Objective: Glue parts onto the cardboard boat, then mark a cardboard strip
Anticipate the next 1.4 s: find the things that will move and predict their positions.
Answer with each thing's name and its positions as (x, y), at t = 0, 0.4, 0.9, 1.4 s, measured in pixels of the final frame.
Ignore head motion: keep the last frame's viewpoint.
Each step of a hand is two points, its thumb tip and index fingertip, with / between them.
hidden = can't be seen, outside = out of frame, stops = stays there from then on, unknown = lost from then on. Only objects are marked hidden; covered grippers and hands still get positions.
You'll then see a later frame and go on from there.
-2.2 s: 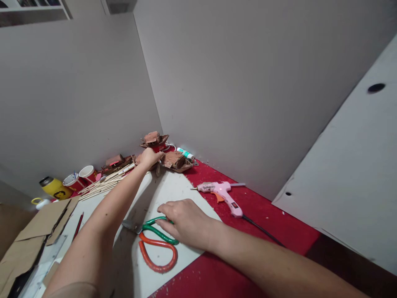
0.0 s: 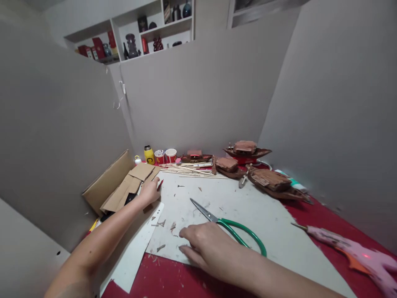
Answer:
thin red pen: (160, 184) (146, 179) (150, 180) (140, 190)
left hand: (161, 188)/(159, 183) (143, 189)/(144, 176) (154, 185)/(149, 194) (154, 215)/(160, 205)
right hand: (186, 249)/(191, 252) (186, 255)/(188, 257) (186, 254)/(190, 257) (240, 243)/(230, 231)

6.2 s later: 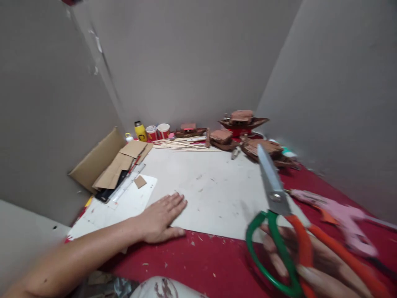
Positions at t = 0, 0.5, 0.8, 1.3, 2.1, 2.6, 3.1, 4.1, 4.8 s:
scissors with green and orange handles: hidden outside outside outside outside (377, 265) (286, 218) (290, 219) (280, 217)
left hand: (187, 238)/(188, 203) (176, 243)/(181, 211) (208, 226)/(208, 194) (251, 179)/(237, 159) (269, 248)/(263, 203) (237, 234)/(247, 206) (223, 206)/(220, 182) stops

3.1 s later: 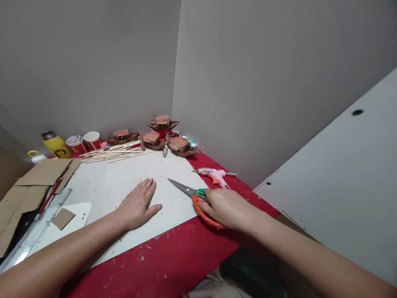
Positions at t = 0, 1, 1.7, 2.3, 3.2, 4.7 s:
scissors with green and orange handles: (197, 196) (197, 197) (192, 198) (193, 195) (183, 195) (196, 202)
left hand: (161, 207)/(155, 184) (161, 207)/(156, 184) (160, 210)/(155, 186) (159, 207)/(154, 185) (158, 205)/(151, 181) outside
right hand: (200, 199)/(210, 204) (197, 199)/(208, 204) (191, 199)/(202, 208) (194, 197)/(204, 202) (185, 197)/(196, 201) (188, 205)/(192, 205)

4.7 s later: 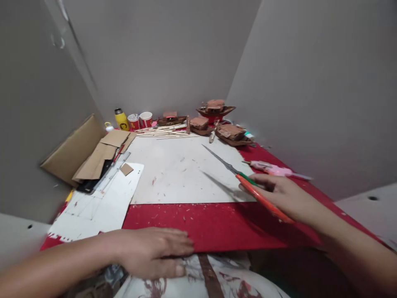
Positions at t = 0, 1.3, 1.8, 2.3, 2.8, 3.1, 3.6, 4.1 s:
scissors with green and orange handles: (245, 180) (230, 162) stops
long cardboard sheet with a center crease: (73, 151) (83, 148) (79, 83) (160, 150) (180, 146) (175, 159) (175, 155) (174, 155)
cardboard strip with several creases: hidden hidden hidden hidden (83, 122) (74, 138) (83, 149) hidden
left hand: (186, 280)/(200, 255) (79, 146)/(73, 143) (54, 101)/(48, 110) (139, 142)/(153, 148) (66, 118)/(74, 132) (68, 127)/(66, 132) (79, 140)/(74, 135) unknown

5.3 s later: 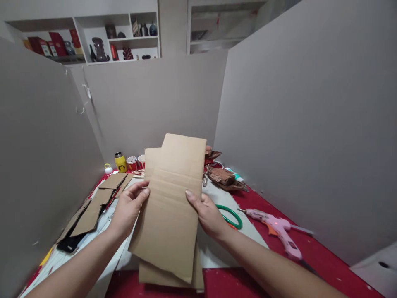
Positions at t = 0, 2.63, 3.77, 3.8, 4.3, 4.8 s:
long cardboard sheet with a center crease: (171, 276) (63, 199) (67, 200) stops
cardboard strip with several creases: (172, 205) (179, 205) (172, 218) (173, 218) (172, 215) (171, 211)
left hand: (150, 187)/(149, 183) (108, 176)/(104, 166) (157, 204)/(164, 206) (158, 205)/(165, 207) (159, 207)/(165, 207) (153, 202)/(162, 205)
right hand: (187, 191)/(176, 195) (180, 203)/(183, 210) (189, 189)/(183, 194) (189, 188)/(184, 194) (193, 186)/(195, 203) (178, 201)/(173, 202)

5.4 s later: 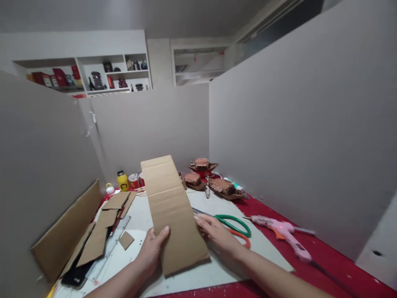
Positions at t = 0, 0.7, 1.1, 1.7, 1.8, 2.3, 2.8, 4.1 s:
cardboard strip with several creases: (171, 214) (173, 229) (174, 236) (178, 259) (183, 265) (188, 274) (187, 283) (188, 282)
left hand: (170, 228)/(173, 224) (165, 222)/(167, 218) (159, 215)/(158, 209) (162, 226)/(161, 222) (166, 231)/(165, 224) (177, 242)/(168, 220) (186, 256)/(176, 231) (188, 256)/(177, 230)
right hand: (192, 218)/(184, 221) (199, 243)/(184, 231) (202, 263)/(183, 246) (194, 247)/(191, 250) (194, 241)/(190, 231) (194, 250)/(192, 229) (198, 232)/(197, 224) (194, 242)/(191, 235)

